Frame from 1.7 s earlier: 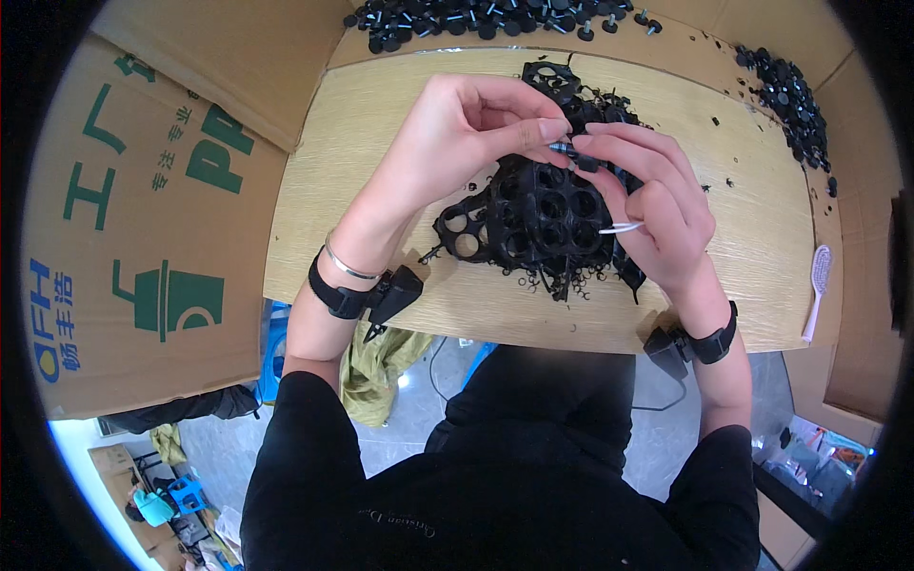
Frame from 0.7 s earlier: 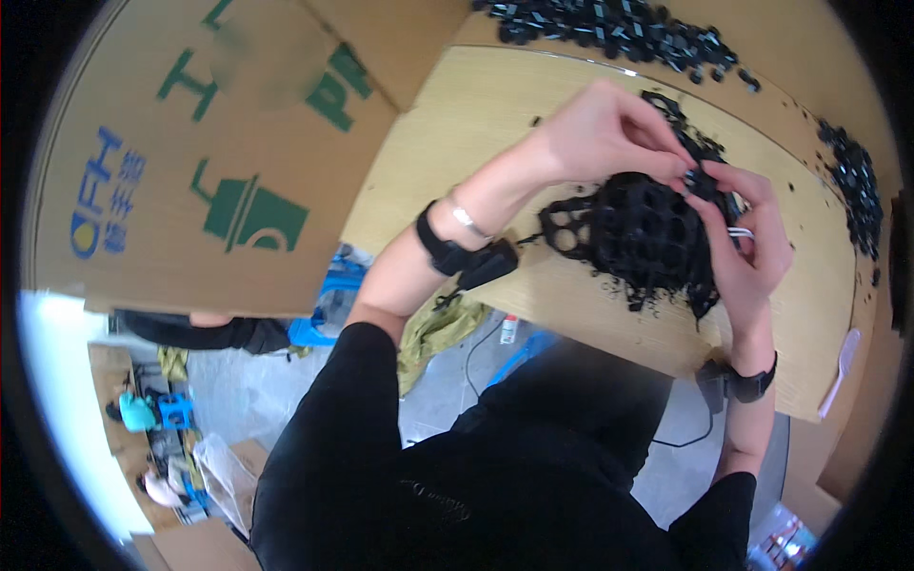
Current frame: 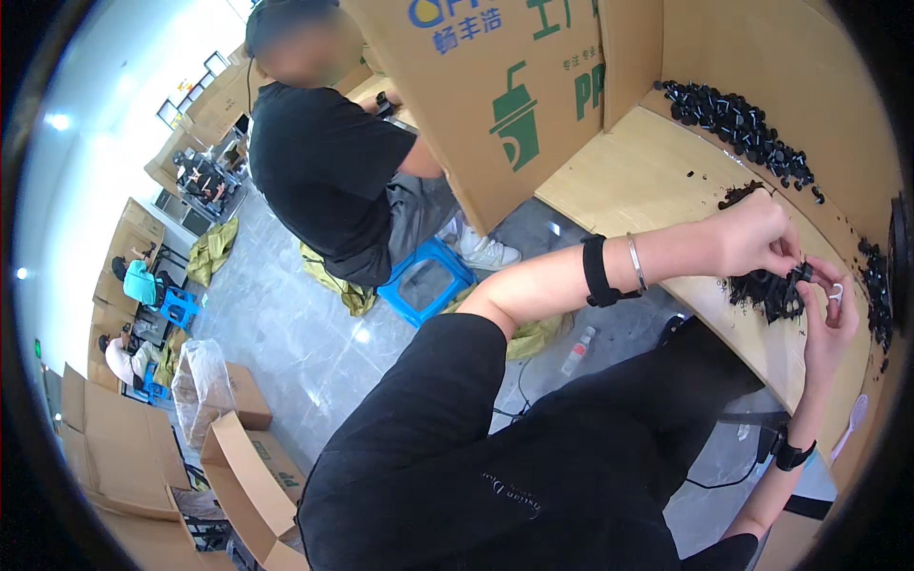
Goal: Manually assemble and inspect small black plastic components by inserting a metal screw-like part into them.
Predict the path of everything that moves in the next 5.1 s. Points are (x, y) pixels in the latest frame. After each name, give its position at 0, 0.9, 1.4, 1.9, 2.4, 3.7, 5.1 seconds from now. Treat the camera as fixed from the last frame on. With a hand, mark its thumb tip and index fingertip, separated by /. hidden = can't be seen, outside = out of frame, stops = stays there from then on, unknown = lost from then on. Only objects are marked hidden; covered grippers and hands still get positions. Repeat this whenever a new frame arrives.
black rubber foot with metal screw: (803, 273) (778, 316) (777, 307) (771, 301) (774, 302) (797, 315) (786, 349)
white dental floss pick: (835, 294) (787, 361) (783, 354) (768, 335) hidden (799, 364) (787, 416)
left hand: (786, 268)/(787, 258) (765, 312)/(771, 300) (766, 297)/(771, 293) (764, 283)/(761, 285) (774, 283)/(769, 291) (792, 298)/(794, 303) (791, 324)/(781, 333)
right hand: (805, 288)/(817, 266) (785, 329)/(793, 345) (781, 320)/(786, 349) (769, 310)/(777, 315) (771, 328)/(782, 322) (789, 327)/(804, 350) (779, 373)/(799, 387)

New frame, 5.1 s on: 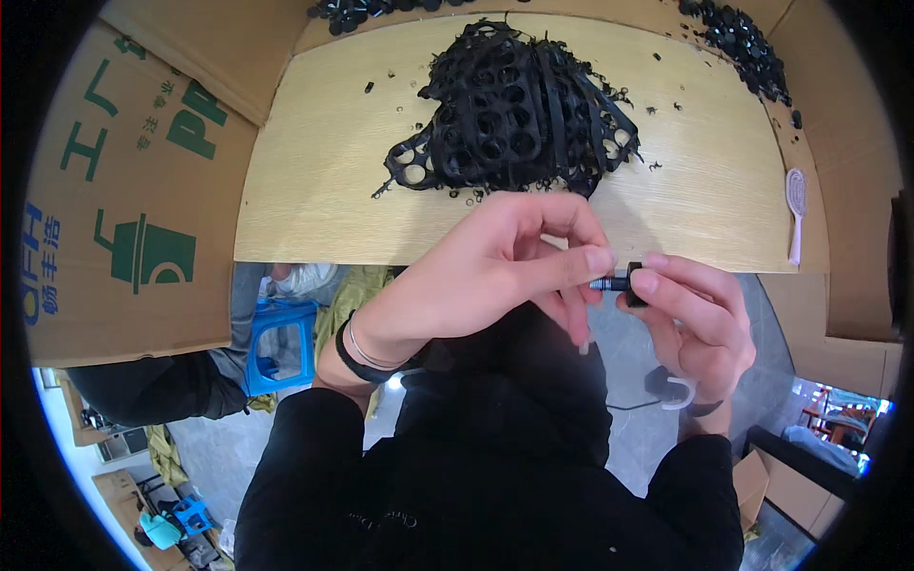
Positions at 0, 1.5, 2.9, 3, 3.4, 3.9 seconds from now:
black rubber foot with metal screw: (626, 284) (637, 263) (640, 258) (639, 268) (664, 322) (665, 334)
white dental floss pick: (678, 390) (735, 280) (714, 244) (740, 245) (764, 331) (756, 354)
left hand: (608, 251)/(599, 264) (594, 246)/(590, 244) (633, 254)/(640, 233) (628, 255)/(643, 240) (642, 351)/(669, 278) (636, 339)/(669, 282)
right hand: (636, 308)/(684, 334) (631, 285)/(689, 256) (716, 239)/(687, 267) (751, 250)/(706, 262) (753, 341)/(725, 305) (740, 365)/(726, 330)

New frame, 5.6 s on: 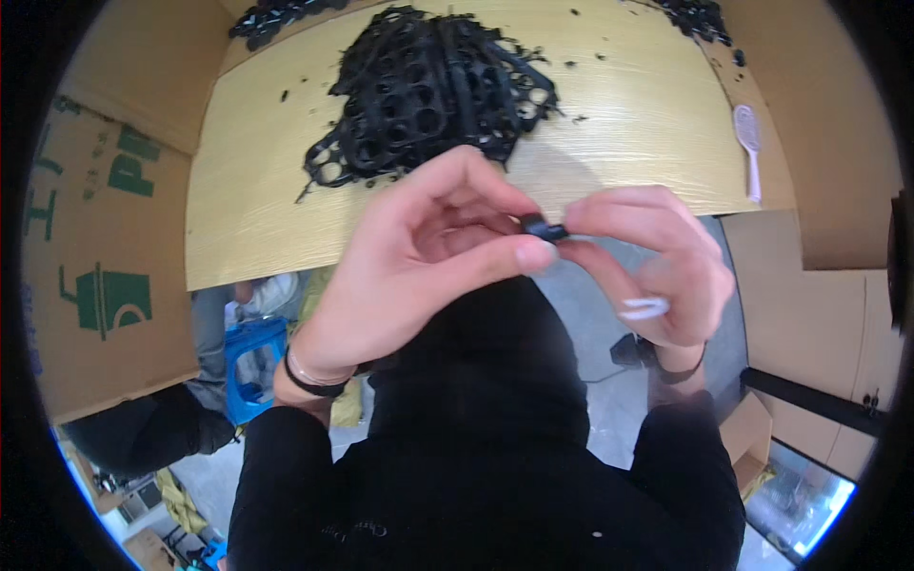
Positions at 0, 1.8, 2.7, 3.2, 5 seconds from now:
black rubber foot with metal screw: (543, 228) hidden hidden hidden (444, 21)
white dental floss pick: (644, 307) hidden (828, 76) outside (500, 3)
left hand: (533, 261)/(526, 210) (155, 218)/(220, 132) (516, 56)/(549, 50) (495, 14)/(537, 21) (430, 27)/(448, 3)

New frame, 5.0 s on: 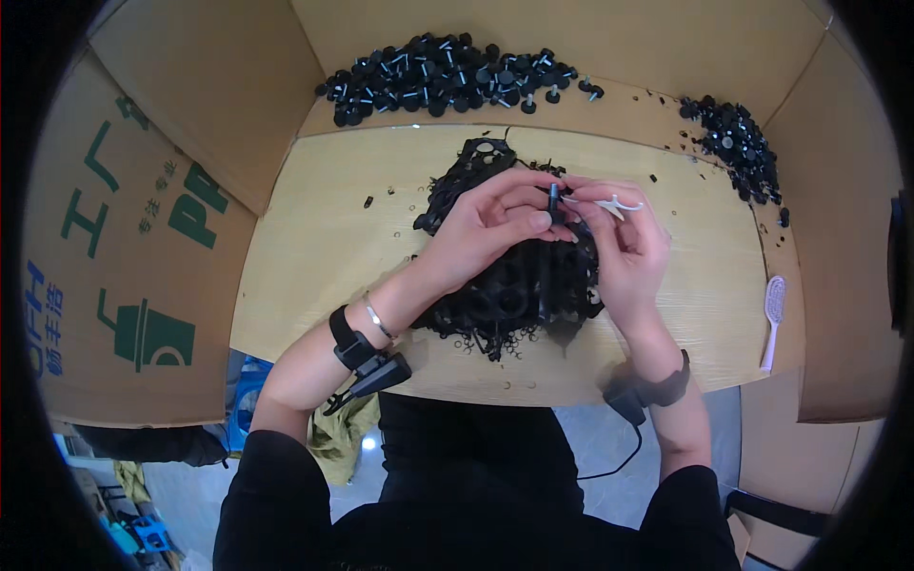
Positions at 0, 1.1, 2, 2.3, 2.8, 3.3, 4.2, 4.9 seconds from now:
black rubber foot with metal screw: (553, 207) (562, 223) (562, 225) (562, 228) (567, 232) (555, 213) (563, 216) (563, 222)
white dental floss pick: (607, 204) (630, 227) (630, 235) (632, 236) (632, 238) (645, 213) (623, 226) (617, 237)
left hand: (541, 217)/(558, 181) (542, 226)/(572, 193) (540, 230)/(575, 196) (542, 232)/(577, 196) (546, 239)/(580, 203) (539, 209)/(560, 195) (549, 221)/(576, 182) (551, 228)/(576, 190)
right hand: (585, 205)/(581, 191) (591, 222)/(598, 213) (591, 226)/(597, 215) (593, 230)/(599, 216) (592, 231)/(596, 219) (622, 221)/(607, 203) (593, 222)/(595, 204) (586, 231)/(593, 215)

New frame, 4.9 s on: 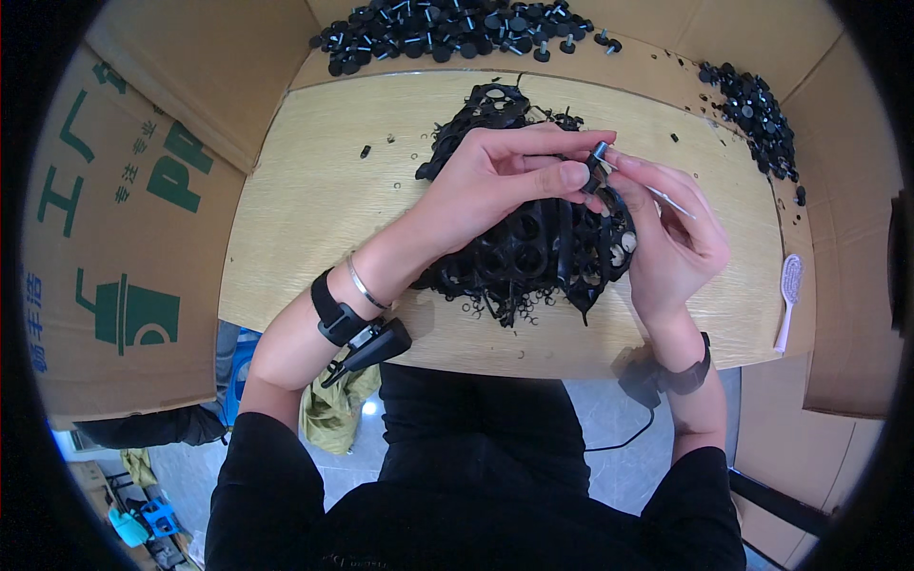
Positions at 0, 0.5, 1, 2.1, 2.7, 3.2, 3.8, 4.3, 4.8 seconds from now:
black rubber foot with metal screw: (593, 168) (590, 161) (592, 162) (588, 158) (588, 166) (583, 153) (562, 145) (577, 155) (574, 174)
white dental floss pick: (653, 190) (664, 179) (647, 192) (669, 180) (661, 153) (700, 141) (733, 150) (739, 129) (631, 165)
left hand: (580, 173)/(606, 135) (568, 148)/(602, 130) (580, 173)/(603, 134) (571, 170)/(577, 135) (575, 179)/(587, 147) (569, 157)/(574, 130) (553, 146)/(555, 124) (561, 142)/(569, 140) (574, 180)/(572, 147)
right hand: (616, 181)/(627, 163) (625, 173)/(634, 153) (620, 180)/(623, 158) (608, 176)/(631, 153) (608, 173)/(619, 165) (634, 144)/(666, 176) (679, 132)/(702, 180) (696, 130)/(703, 160) (593, 176)/(617, 182)

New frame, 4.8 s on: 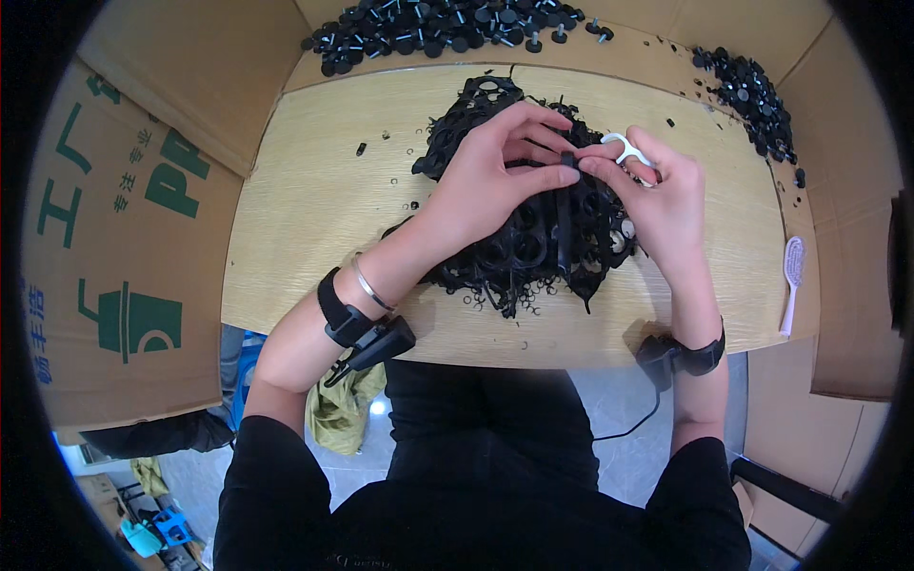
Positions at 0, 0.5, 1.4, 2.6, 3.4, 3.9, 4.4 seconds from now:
black rubber foot with metal screw: (570, 161) (561, 142) (572, 156) (566, 127) (586, 139) (581, 158) (515, 88)
white dental floss pick: (627, 150) (677, 123) (622, 146) (778, 144) (700, 109) (680, 145) (614, 155)
left hand: (570, 168)/(567, 135) (553, 143)/(555, 124) (567, 171)/(568, 145) (558, 136)/(562, 113) (566, 135)/(580, 120) (555, 128)/(588, 155) (502, 92)/(522, 93)
right hand: (589, 163)/(614, 168) (631, 130)/(638, 126) (587, 165)/(611, 159) (720, 115)/(728, 129) (659, 124)/(662, 111) (607, 166)/(620, 140) (586, 207)/(600, 193)

